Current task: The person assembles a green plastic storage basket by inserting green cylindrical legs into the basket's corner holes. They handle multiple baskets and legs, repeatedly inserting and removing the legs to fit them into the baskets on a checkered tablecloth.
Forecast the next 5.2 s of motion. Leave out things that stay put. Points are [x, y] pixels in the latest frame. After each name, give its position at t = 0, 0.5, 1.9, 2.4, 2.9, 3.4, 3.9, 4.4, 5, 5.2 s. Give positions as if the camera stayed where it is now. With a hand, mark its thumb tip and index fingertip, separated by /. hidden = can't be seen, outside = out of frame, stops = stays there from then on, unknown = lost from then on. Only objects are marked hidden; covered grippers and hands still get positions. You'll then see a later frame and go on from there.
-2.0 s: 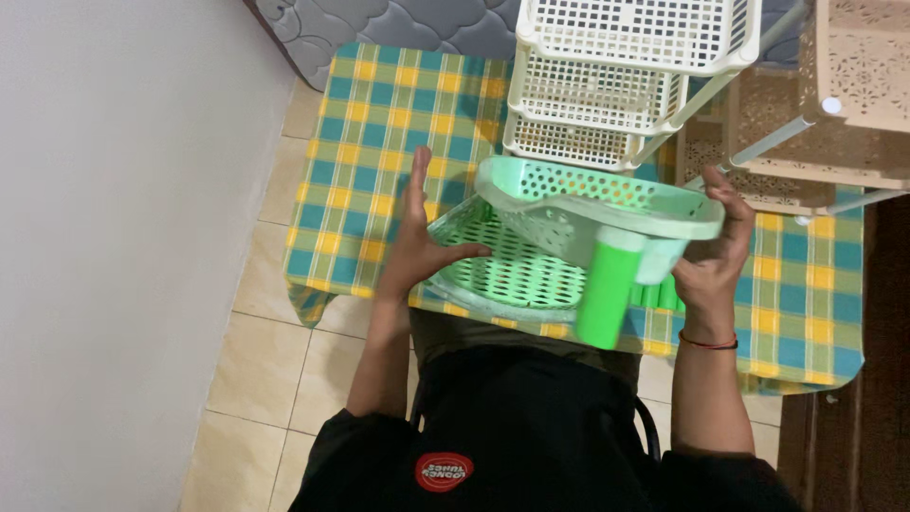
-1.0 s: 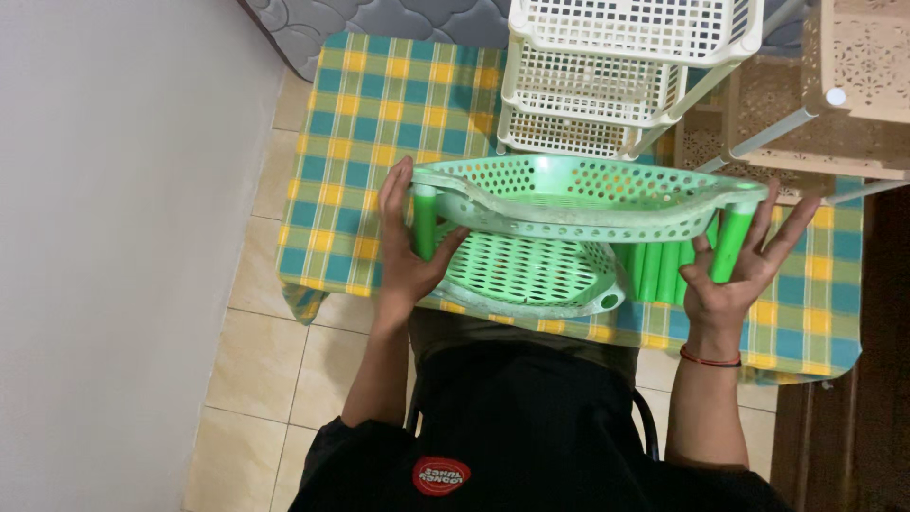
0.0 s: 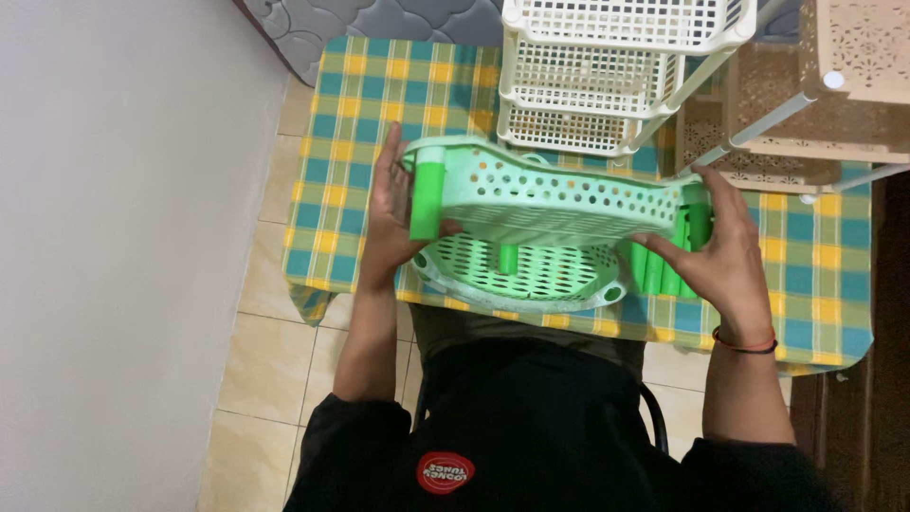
green triangular plastic basket: [552, 199] [537, 212] [495, 211] [446, 209] [433, 222] [417, 178] [365, 140] [374, 139] stops
short green cylindrical leg: [508, 259] [516, 312] [486, 298] [444, 314] [402, 322] [353, 265] [305, 213] [345, 207] [370, 205] [369, 201]
short green cylindrical leg: [698, 220] [695, 193] [645, 209] [576, 154] [555, 171] [546, 173] [471, 129] [473, 116] stops
short green cylindrical leg: [427, 201] [390, 177] [348, 192] [316, 172] [312, 169] [323, 95] [293, 73] [296, 85] [303, 96] [305, 94]
left hand: [464, 235]/[394, 126] [424, 185]/[386, 142] [376, 193]/[346, 164] [351, 211]/[325, 184] [324, 215]/[304, 207] [316, 253]/[318, 211] [329, 208]/[312, 194] [371, 207]/[335, 188] [388, 204]/[358, 192] [382, 214]/[357, 195]
right hand: [638, 241]/[695, 164] [676, 222]/[705, 157] [606, 232]/[643, 166] [553, 185]/[564, 157] [528, 201]/[526, 164] [519, 189]/[523, 168] [447, 150]/[449, 131] [432, 136]/[447, 112] [393, 185]/[396, 144] [374, 210]/[366, 181]

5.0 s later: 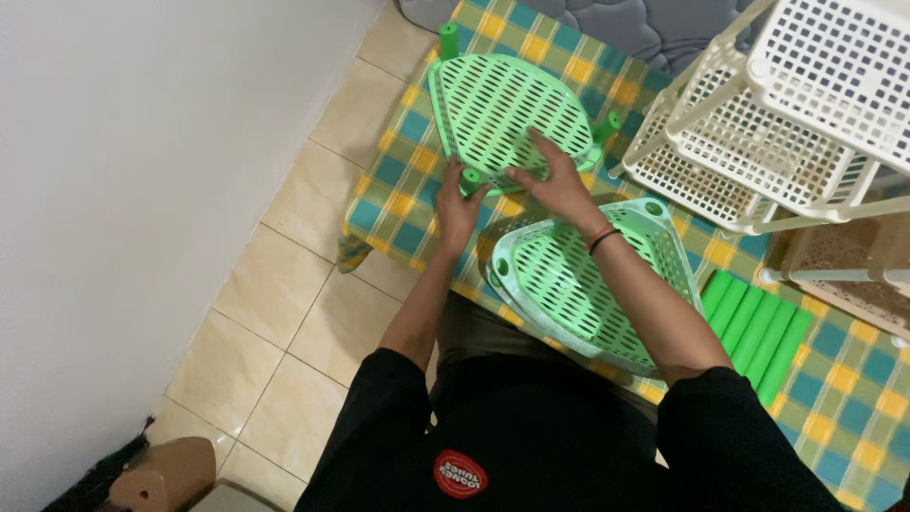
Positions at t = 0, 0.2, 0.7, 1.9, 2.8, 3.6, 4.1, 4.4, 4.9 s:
short green cylindrical leg: [471, 181] [476, 178] [474, 175] [536, 195] [647, 285] [651, 293] [646, 314] [663, 316] [711, 326]
left hand: [488, 187]/[465, 163] [479, 195]/[464, 166] [467, 191]/[467, 180] [513, 219]/[505, 189] [641, 294]/[650, 260] [657, 310]/[673, 283] [658, 303]/[671, 296] [670, 306]/[685, 308] [736, 319]/[736, 313]
right hand: [512, 173]/[529, 132] [481, 190]/[485, 158] [471, 186]/[483, 176] [551, 198]/[556, 183] [670, 313]/[706, 291] [679, 321]/[708, 297] [692, 336]/[705, 315] [708, 341]/[723, 322] [745, 352]/[780, 328]

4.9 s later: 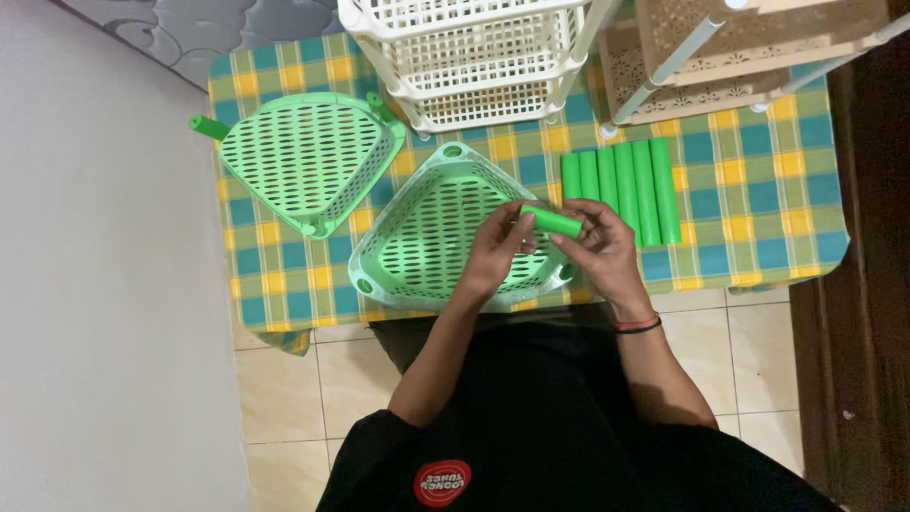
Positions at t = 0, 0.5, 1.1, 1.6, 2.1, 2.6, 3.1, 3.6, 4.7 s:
short green cylindrical leg: [552, 222] [577, 171] [551, 160] [540, 171] stops
left hand: [530, 218]/[539, 208] [545, 214]/[533, 177] [540, 218]/[526, 178] [522, 223]/[506, 184] [376, 177]/[349, 149] [357, 157]/[336, 126] [359, 160]/[355, 112] stops
right hand: [555, 239]/[566, 202] [577, 183]/[584, 158] [545, 172]/[543, 147] [541, 177]/[553, 125] [441, 198]/[437, 167] [361, 165]/[374, 117] [364, 126]/[368, 105] [365, 119]/[371, 106] [362, 117]/[359, 104]

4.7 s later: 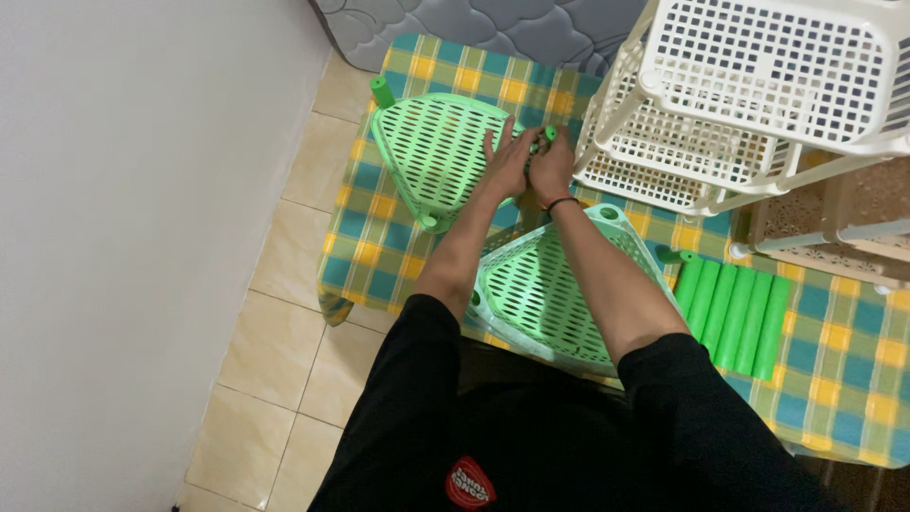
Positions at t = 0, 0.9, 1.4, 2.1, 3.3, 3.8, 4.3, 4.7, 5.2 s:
short green cylindrical leg: [546, 139] [544, 184] [618, 279] [650, 323] [659, 327] [670, 332] [733, 320] [700, 288] [679, 278]
left hand: [516, 171]/[540, 124] [530, 219]/[532, 187] [601, 296]/[603, 273] [634, 341]/[638, 306] [643, 336]/[657, 310] [659, 344]/[670, 317] [719, 344]/[737, 300] [691, 317]/[694, 264] [670, 325]/[677, 281]
right hand: [543, 136]/[546, 123] [544, 194]/[545, 187] [617, 299]/[630, 267] [661, 340]/[674, 315] [667, 352]/[689, 328] [681, 352]/[701, 332] [734, 330]/[751, 315] [696, 297]/[709, 276] [675, 287]/[687, 266]

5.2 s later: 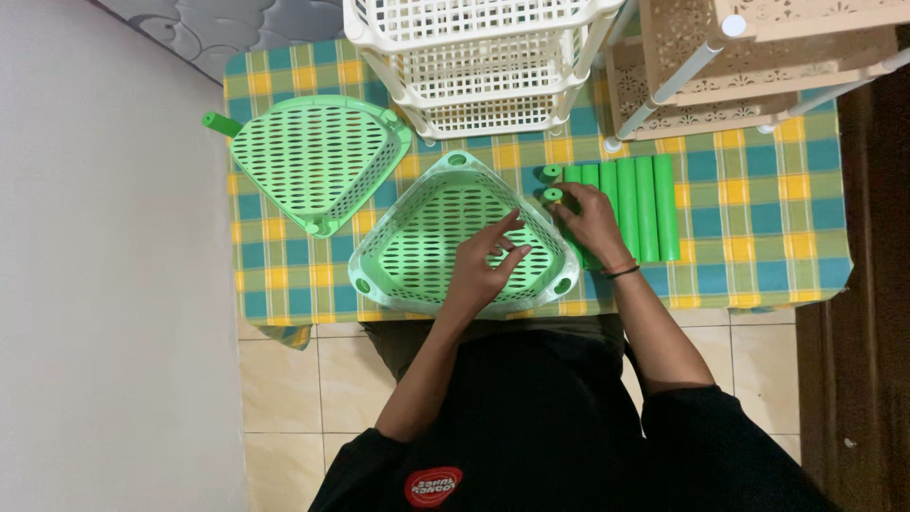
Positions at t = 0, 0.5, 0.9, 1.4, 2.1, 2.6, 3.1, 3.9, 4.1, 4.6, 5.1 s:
green triangular plastic basket: [318, 159] [318, 159] [318, 159] [318, 159] [334, 169] [336, 172] [331, 173] [318, 167] stops
short green cylindrical leg: [220, 124] [220, 124] [220, 124] [220, 124] [232, 151] [236, 152] [228, 143] [250, 185] [320, 197] [449, 216] [460, 230]
left hand: [527, 250]/[516, 208] [456, 253]/[433, 214] [297, 232]/[269, 215] [227, 168]/[200, 165] [223, 159]/[211, 152] [220, 159]/[210, 153] [209, 151]/[198, 144] [239, 204]/[233, 190] [312, 221]/[298, 197] [449, 246]/[434, 215] [460, 260]/[447, 229]
right hand: [551, 208]/[554, 185] [567, 196]/[575, 176] [391, 222]/[386, 203] [253, 203]/[233, 178] [234, 178]/[210, 139] [235, 165]/[216, 141] [227, 164]/[205, 133] [228, 205]/[205, 183] [288, 215]/[273, 195] [439, 229]/[430, 209] [488, 239]/[466, 206]

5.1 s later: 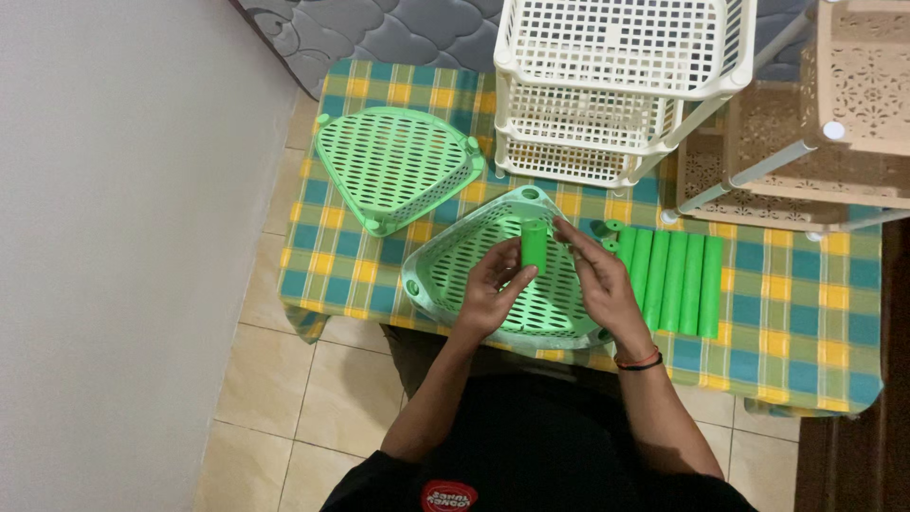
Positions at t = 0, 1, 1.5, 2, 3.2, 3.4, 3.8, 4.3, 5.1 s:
short green cylindrical leg: [533, 246] [540, 254] [546, 265] [539, 262] [615, 273] [607, 273] stops
left hand: [533, 271]/[527, 241] [543, 286]/[531, 243] [543, 278]/[541, 245] [536, 255]/[537, 244] [613, 296]/[616, 269] [609, 295]/[610, 272] [598, 297]/[600, 273] [553, 288]/[553, 260] [354, 204]/[332, 198]
right hand: [573, 255]/[559, 221] [564, 254]/[552, 224] [551, 276]/[543, 244] [543, 301]/[545, 263] [629, 278]/[634, 260] [621, 277]/[626, 263] [619, 275]/[624, 257] [635, 275]/[646, 256] [438, 185]/[454, 165]

